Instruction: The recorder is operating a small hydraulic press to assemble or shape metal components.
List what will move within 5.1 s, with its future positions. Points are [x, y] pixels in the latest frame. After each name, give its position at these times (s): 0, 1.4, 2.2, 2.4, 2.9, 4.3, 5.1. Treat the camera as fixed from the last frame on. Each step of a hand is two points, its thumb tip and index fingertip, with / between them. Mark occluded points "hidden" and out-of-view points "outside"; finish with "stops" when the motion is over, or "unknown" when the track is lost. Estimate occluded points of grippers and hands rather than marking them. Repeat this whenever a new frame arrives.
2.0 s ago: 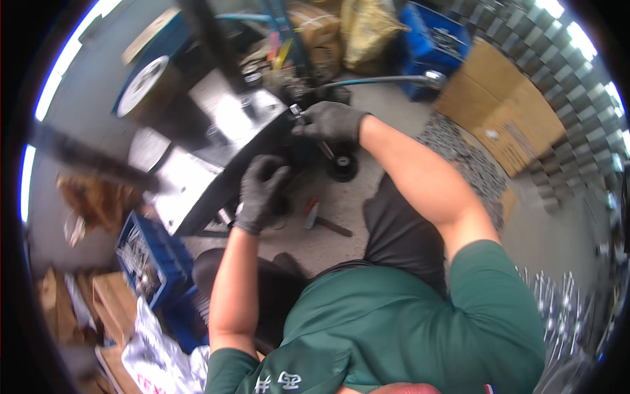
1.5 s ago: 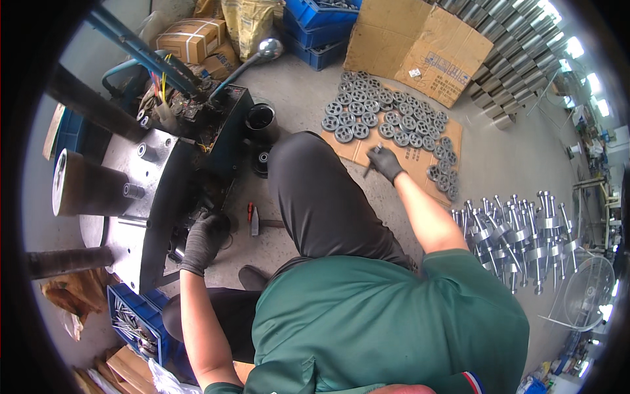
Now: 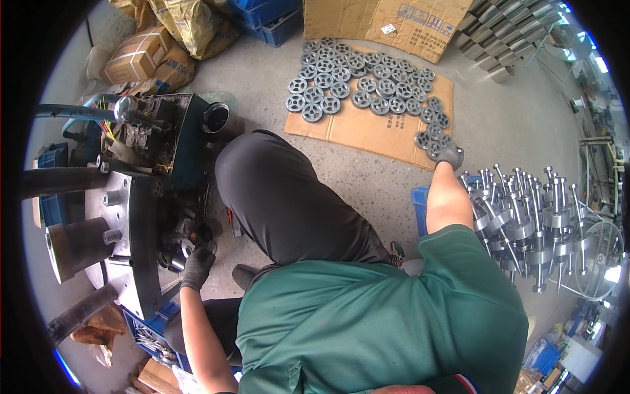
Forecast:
steel shaft with collar: [448, 154] [450, 153] [423, 144] [405, 126] [417, 116] [360, 165] [368, 141]
grey spoked metal wheel: hidden hidden hidden hidden [399, 144] [355, 184] [332, 186]
grey spoked metal wheel: hidden hidden [407, 131] [404, 129] [397, 124] hidden [284, 190]
grey spoked metal wheel: hidden hidden hidden hidden [411, 133] [393, 158] [323, 175]
right hand: [439, 138]/[441, 139] [452, 140]/[446, 143] [428, 133]/[424, 137] [411, 116]/[411, 124] [414, 101]/[412, 114] [354, 171]/[357, 163] [353, 133]/[360, 139]

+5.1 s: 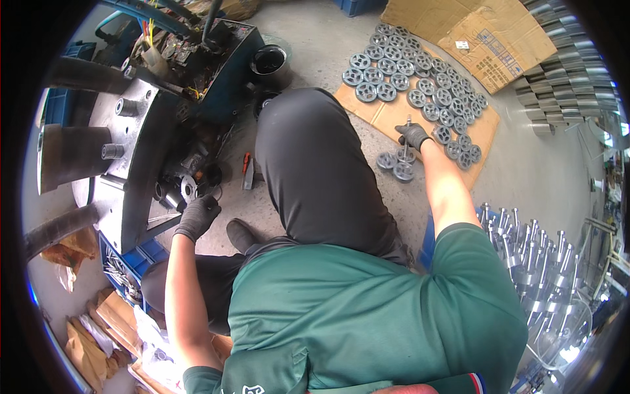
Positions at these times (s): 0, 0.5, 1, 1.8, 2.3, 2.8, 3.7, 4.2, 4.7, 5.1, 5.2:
steel shaft with collar: [407, 140] [404, 157] [391, 153] [368, 147] [369, 143] [361, 145] [220, 64] [165, 179] [159, 182] [151, 187] [147, 189]
grey spoked metal wheel: [404, 170] [404, 170] [375, 189] [374, 175] [367, 175] [384, 174] [154, 155] [106, 312] [100, 291] [94, 294] [92, 300]
steel sleeve tube: [112, 181] [112, 181] [112, 181] [112, 181] [112, 181] [112, 181] [112, 181] [112, 181] [111, 184] [98, 181] [95, 179]
left hand: [217, 210]/[213, 207] [220, 205]/[216, 200] [222, 206]/[218, 202] [217, 213]/[218, 207] [221, 213]/[217, 210] [220, 214]/[215, 211] [207, 159]/[201, 139] [189, 181]/[202, 175] [161, 176]/[183, 177] [151, 185]/[173, 175] [150, 187]/[169, 178]
right hand: [395, 126]/[399, 135] [399, 149]/[400, 158] [351, 168]/[354, 167] [364, 136]/[373, 148] [351, 162]/[361, 160] [365, 169]/[369, 168] [249, 87]/[240, 78] [217, 110]/[196, 118] [216, 105]/[209, 105] [232, 115]/[229, 110] [231, 115]/[228, 110]

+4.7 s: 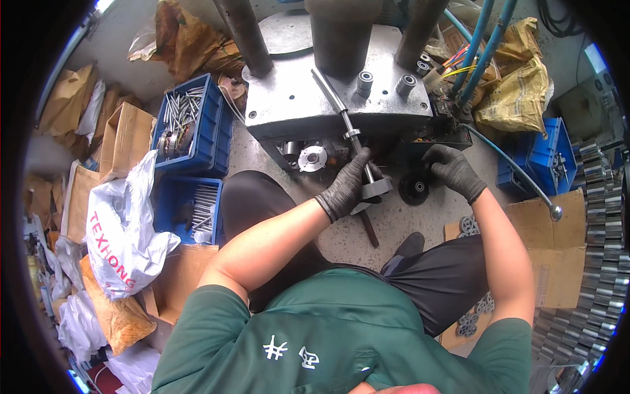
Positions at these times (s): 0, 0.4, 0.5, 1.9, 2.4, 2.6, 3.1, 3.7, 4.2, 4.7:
steel shaft with collar: [358, 150] [348, 142] [347, 139] outside outside outside outside stops
grey spoked metal wheel: [375, 188] [361, 171] [359, 169] outside outside outside outside stops
steel sleeve tube: [329, 91] [320, 69] [324, 66] outside outside outside stops
blue press lever with chrome ball knob: [512, 164] [512, 164] [512, 164] [512, 164] [512, 164] [507, 158] [489, 166] [487, 170] stops
left hand: [368, 151]/[377, 174] [360, 146]/[363, 158] [361, 148]/[362, 156] outside outside outside outside outside stops
right hand: [433, 168]/[428, 159] [430, 183]/[426, 174] [430, 182]/[426, 174] [432, 193]/[424, 183] [475, 199]/[474, 178] [526, 183]/[527, 161] [497, 226]/[498, 218] [497, 227]/[499, 227] stops

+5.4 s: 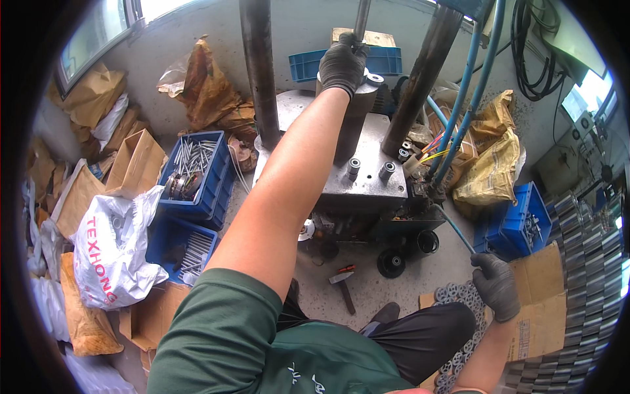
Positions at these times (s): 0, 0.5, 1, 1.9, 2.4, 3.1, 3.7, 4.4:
steel shaft with collar: [357, 48] [357, 49] [356, 51] [352, 60] stops
steel sleeve tube: [362, 20] [361, 22] [361, 26] [357, 31] [358, 29] [359, 29] [357, 33] [356, 34]
blue press lever with chrome ball knob: [460, 233] [474, 225] [476, 220] [458, 239] [478, 209] [453, 246] [458, 239] [459, 239]
left hand: [367, 48]/[354, 40] [365, 50]/[354, 42] [369, 55]/[354, 40] [348, 39]/[355, 43] [345, 42]/[346, 42] [350, 44]/[358, 46] [346, 46]/[357, 46] [346, 48]/[356, 50]
right hand: [478, 272]/[475, 261] [506, 220]/[505, 209] [506, 212]/[507, 193] [469, 283]/[467, 277] [521, 181]/[522, 170] [455, 292]/[457, 289] [471, 274]/[471, 265] [470, 278]/[467, 270]

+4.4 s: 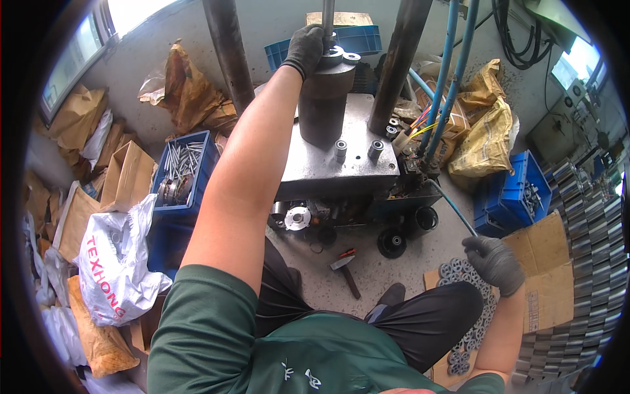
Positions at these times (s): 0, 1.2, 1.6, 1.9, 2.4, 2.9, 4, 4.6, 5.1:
blue press lever with chrome ball knob: [457, 213] [455, 210] [465, 206] [481, 168] [482, 159] [482, 160] [479, 205] stops
small steel ring: hidden hidden hidden hidden hidden hidden [335, 146] [376, 213] [378, 211]
left hand: [319, 31]/[330, 31] [319, 32]/[330, 33] [318, 33]/[329, 34] [319, 33]/[332, 33] [316, 28]/[326, 29] [317, 27]/[320, 30] [343, 150]/[342, 148] [379, 204]/[385, 189] [359, 178]/[361, 165]
right hand: [471, 253]/[468, 245] [473, 249]/[469, 239] [496, 215]/[494, 204] [522, 119]/[519, 114] [507, 95]/[514, 105] [511, 110]/[513, 107] [436, 236]/[433, 228] [378, 222]/[382, 202] [377, 223]/[381, 209]

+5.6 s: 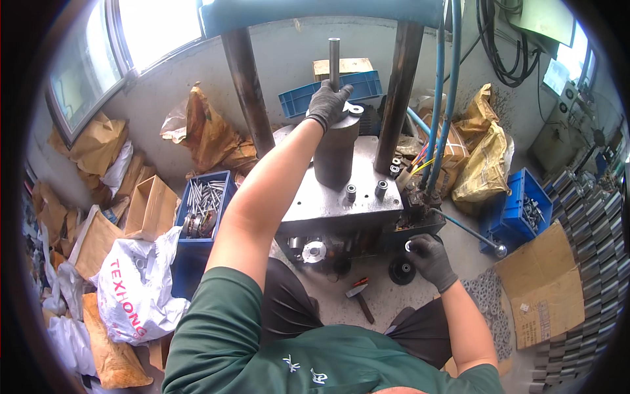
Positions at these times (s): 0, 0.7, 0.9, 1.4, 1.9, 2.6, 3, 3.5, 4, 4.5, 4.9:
steel shaft with collar: [335, 95] [335, 99] [335, 98] [320, 95] [333, 99] [329, 98] [331, 99] [333, 95] [340, 90] [347, 91] [347, 93]
grey spoked metal wheel: [341, 109] [341, 109] [341, 106] [328, 95] [331, 96] [327, 96] [329, 96] [331, 91] [340, 83] [352, 81] [352, 81]
steel sleeve tube: [335, 63] [334, 64] [334, 64] [278, 91] [277, 84] [276, 87] [278, 84] [284, 70] [314, 40] [351, 34] [349, 37]
blue press lever with chrome ball knob: [467, 229] [467, 229] [467, 229] [467, 229] [467, 229] [467, 229] [461, 225] [468, 186] [464, 185] [466, 212] [453, 216]
small steel ring: [409, 245] [388, 164] [356, 105] [348, 111] stops
left hand: [348, 87]/[334, 87] [344, 99]/[334, 91] [342, 98]/[335, 91] [326, 86]/[308, 78] [325, 85]/[313, 82] [320, 85]/[310, 85] [322, 83]/[311, 82] [324, 79]/[315, 79] [345, 75]/[329, 67] [360, 74]/[349, 65] [360, 76]/[347, 66]
right hand: [409, 254]/[412, 246] [379, 160]/[379, 154] [356, 107]/[358, 99] [346, 113]/[350, 102] [344, 115]/[353, 99] [455, 218]/[456, 212] [484, 236]/[484, 229] [488, 137]/[487, 133] [482, 138]/[482, 135] [487, 207]/[487, 204] [473, 239]/[467, 228]

